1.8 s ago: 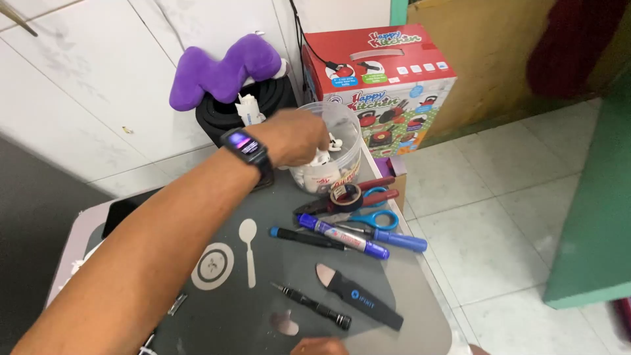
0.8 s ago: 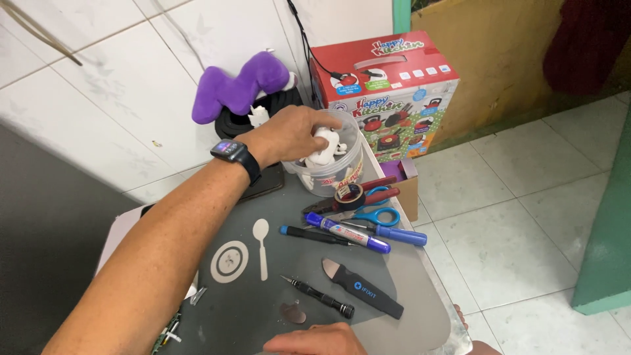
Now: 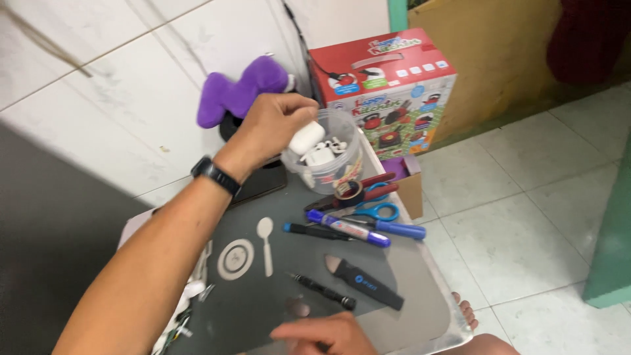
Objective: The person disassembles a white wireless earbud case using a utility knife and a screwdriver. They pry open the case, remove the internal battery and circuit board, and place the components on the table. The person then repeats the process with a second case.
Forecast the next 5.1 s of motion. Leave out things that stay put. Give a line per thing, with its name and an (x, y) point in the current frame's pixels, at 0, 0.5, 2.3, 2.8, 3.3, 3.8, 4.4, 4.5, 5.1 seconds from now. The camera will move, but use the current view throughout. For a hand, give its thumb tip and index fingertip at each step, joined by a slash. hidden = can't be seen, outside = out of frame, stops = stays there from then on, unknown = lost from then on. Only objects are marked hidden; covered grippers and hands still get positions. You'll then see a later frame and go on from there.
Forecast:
white earbud case body shell: (307, 137) (262, 332) (241, 333) (226, 345) (228, 339) (227, 347) (248, 328) (253, 322) (265, 315)
black iFixit prying knife: (365, 282) (365, 282) (365, 282) (351, 242) outside outside (252, 353) (254, 349) (265, 324)
white earbud case lid: hidden hidden (246, 331) (236, 342) (239, 337) (235, 335) (252, 324) (256, 319) (260, 305)
left hand: (313, 114)/(318, 120) (252, 318)/(256, 311) (258, 351)/(248, 306) outside/(222, 308) outside/(217, 303) outside/(221, 311) outside/(239, 306) (258, 345)/(241, 302) (269, 337)/(254, 307)
right hand: (293, 339)/(275, 329) (275, 330)/(272, 324) outside (375, 277)/(361, 243) outside/(289, 343) outside/(275, 342) outside outside/(258, 352) (282, 346)/(279, 341)

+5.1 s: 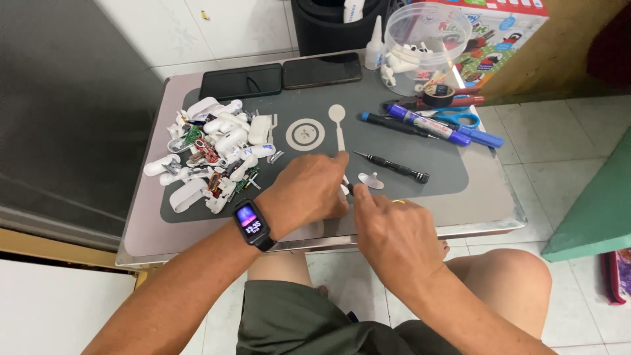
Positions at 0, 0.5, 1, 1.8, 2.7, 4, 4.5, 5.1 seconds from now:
white earbud case body shell: (343, 185) (329, 175) (331, 175) (318, 178) (302, 187) (280, 113) stops
black iFixit prying knife: (351, 189) (362, 193) (356, 195) (355, 184) (392, 178) (400, 175) stops
earbud case battery and circuit assembly: hidden hidden hidden (338, 175) (330, 174) (348, 176) (361, 182) (357, 176)
white earbud case lid: (345, 174) (349, 165) (349, 174) (346, 175) (342, 172) (358, 178) (372, 184) (370, 175)
left hand: (345, 204)/(333, 177) (337, 172)/(333, 150) (341, 165)/(338, 160) (323, 161)/(316, 158) (295, 166)/(304, 160) (359, 186)/(340, 154) (359, 192)/(353, 171) (353, 193)/(344, 162)
right hand: (368, 208)/(364, 205) (352, 200)/(356, 218) (348, 196)/(353, 217) (351, 185)/(360, 198) (384, 179)/(376, 158) (367, 179)/(374, 170) (370, 188)/(367, 171) (364, 187)/(372, 165)

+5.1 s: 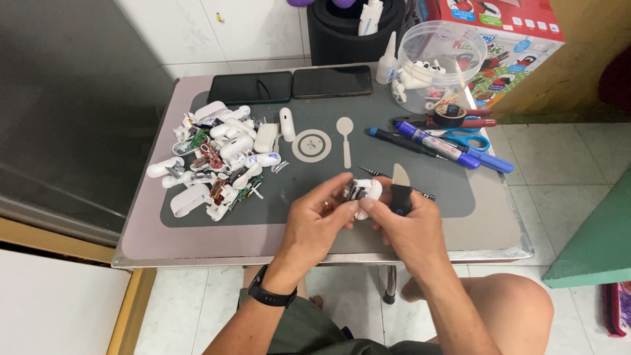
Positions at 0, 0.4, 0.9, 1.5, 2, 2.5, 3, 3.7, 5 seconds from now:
black iFixit prying knife: (400, 197) (399, 202) (391, 204) (411, 200) (394, 216) (374, 218) (373, 218) (360, 235) (361, 211)
earbud case battery and circuit assembly: (359, 193) (352, 199) (351, 196) (342, 184) stops
white earbud case lid: (372, 192) (370, 206) (366, 205) (374, 202) (346, 194) (338, 190) (340, 190) (332, 199) (307, 198)
white inner lid liner: hidden (370, 206) (366, 205) (374, 202) (346, 194) (338, 190) (339, 190) (332, 199) (279, 199)
left hand: (354, 209)/(347, 177) (344, 199)/(343, 179) (340, 189)/(345, 180) (378, 220)/(376, 188) (350, 200)/(341, 166) (338, 191)/(333, 161) (340, 191)/(335, 162) (327, 184)/(341, 174) (282, 179)/(324, 164)
right hand: (365, 205)/(375, 182) (375, 204)/(369, 194) (368, 207)/(367, 209) (378, 200)/(379, 193) (389, 202)/(371, 207) (361, 217)/(361, 244) (359, 217)/(360, 244) (346, 218)/(347, 247) (351, 202)/(353, 229)

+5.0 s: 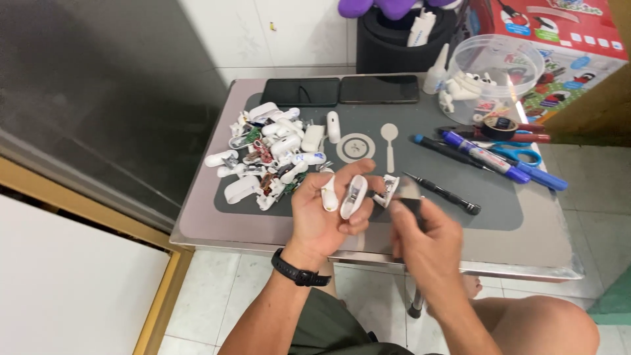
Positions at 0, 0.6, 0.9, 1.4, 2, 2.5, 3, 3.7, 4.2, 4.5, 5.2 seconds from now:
black iFixit prying knife: (410, 211) (486, 208) (505, 213) (485, 209) (503, 208) stops
white earbud case lid: (353, 196) (357, 207) (355, 195) (342, 197) (352, 201) (350, 203) (356, 203) (370, 217) (363, 213) (372, 212) hidden
white inner lid liner: (329, 194) (332, 194) (341, 197) (317, 181) (327, 183) (329, 176) (368, 178) stops
small metal hinge: (352, 198) (359, 204) (357, 204) (353, 203) (350, 203) (350, 203) (357, 202) (373, 213) (352, 194) (365, 203) (390, 217)
left hand: (331, 176)/(373, 166) (349, 221)/(388, 184) (352, 195)/(367, 175) (342, 182)/(359, 179) (350, 191)/(373, 186) (343, 172)/(346, 174) (349, 199)/(344, 186) (363, 213)/(374, 205) (343, 191)/(348, 187) (353, 202)/(362, 199) (382, 227)/(386, 200)
right hand: (395, 204)/(395, 231) (472, 209)/(477, 184) (497, 217)/(493, 192) (478, 211)/(480, 193) (460, 219)/(453, 212) (465, 220)/(468, 206) (474, 230)/(475, 217) (382, 216)/(375, 210) (381, 210)/(378, 205) (387, 215)/(377, 204) (404, 223)/(397, 212)

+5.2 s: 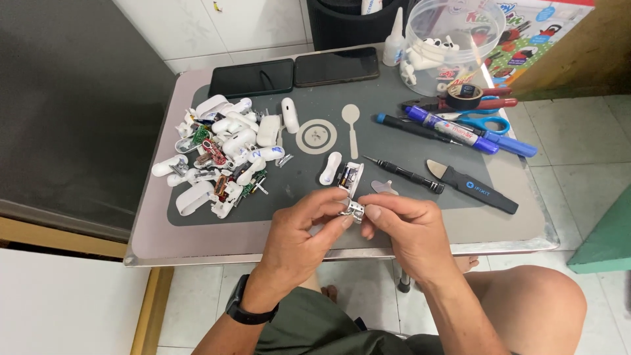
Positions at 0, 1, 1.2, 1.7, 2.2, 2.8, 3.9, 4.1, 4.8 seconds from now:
small metal hinge: (354, 209) (356, 208) (350, 210) (357, 207) (357, 203) (367, 202) (375, 200) stops
left hand: (348, 221)/(348, 191) (352, 217)/(354, 196) (348, 216)/(351, 200) (347, 210)/(357, 202) (344, 198)/(354, 191) (352, 202)/(356, 169) (363, 204)/(377, 190) (360, 201)/(378, 194) (360, 205)/(375, 197)
right hand: (371, 212)/(363, 201) (364, 217)/(362, 202) (359, 222)/(359, 203) (362, 213)/(356, 205) (372, 205)/(359, 199) (372, 207)/(364, 198) (384, 205)/(373, 195) (387, 207)/(374, 194) (383, 210)/(376, 196)

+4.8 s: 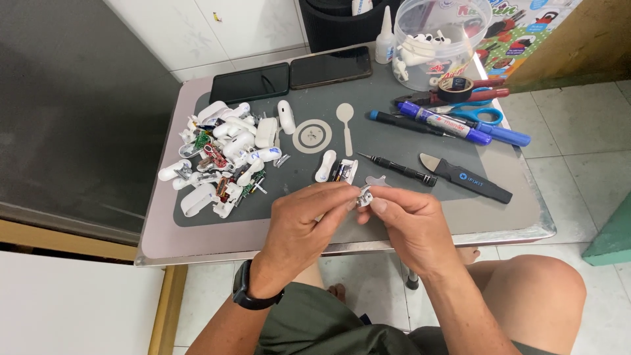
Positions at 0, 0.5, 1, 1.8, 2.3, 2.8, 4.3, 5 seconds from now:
small metal hinge: (364, 197) (359, 193) (357, 193) (359, 194) (273, 188) (287, 157) (301, 107) (294, 107)
left hand: (349, 200)/(362, 191) (341, 197)/(350, 183) (344, 191)/(352, 177) (348, 197)/(353, 183) (266, 184)/(274, 181) (281, 152)/(292, 150) (293, 103)/(287, 106) (320, 173)/(320, 155)
right hand: (375, 205)/(367, 191) (373, 200)/(366, 178) (374, 196)/(366, 182) (370, 199)/(362, 192) (353, 281)/(345, 298) unknown

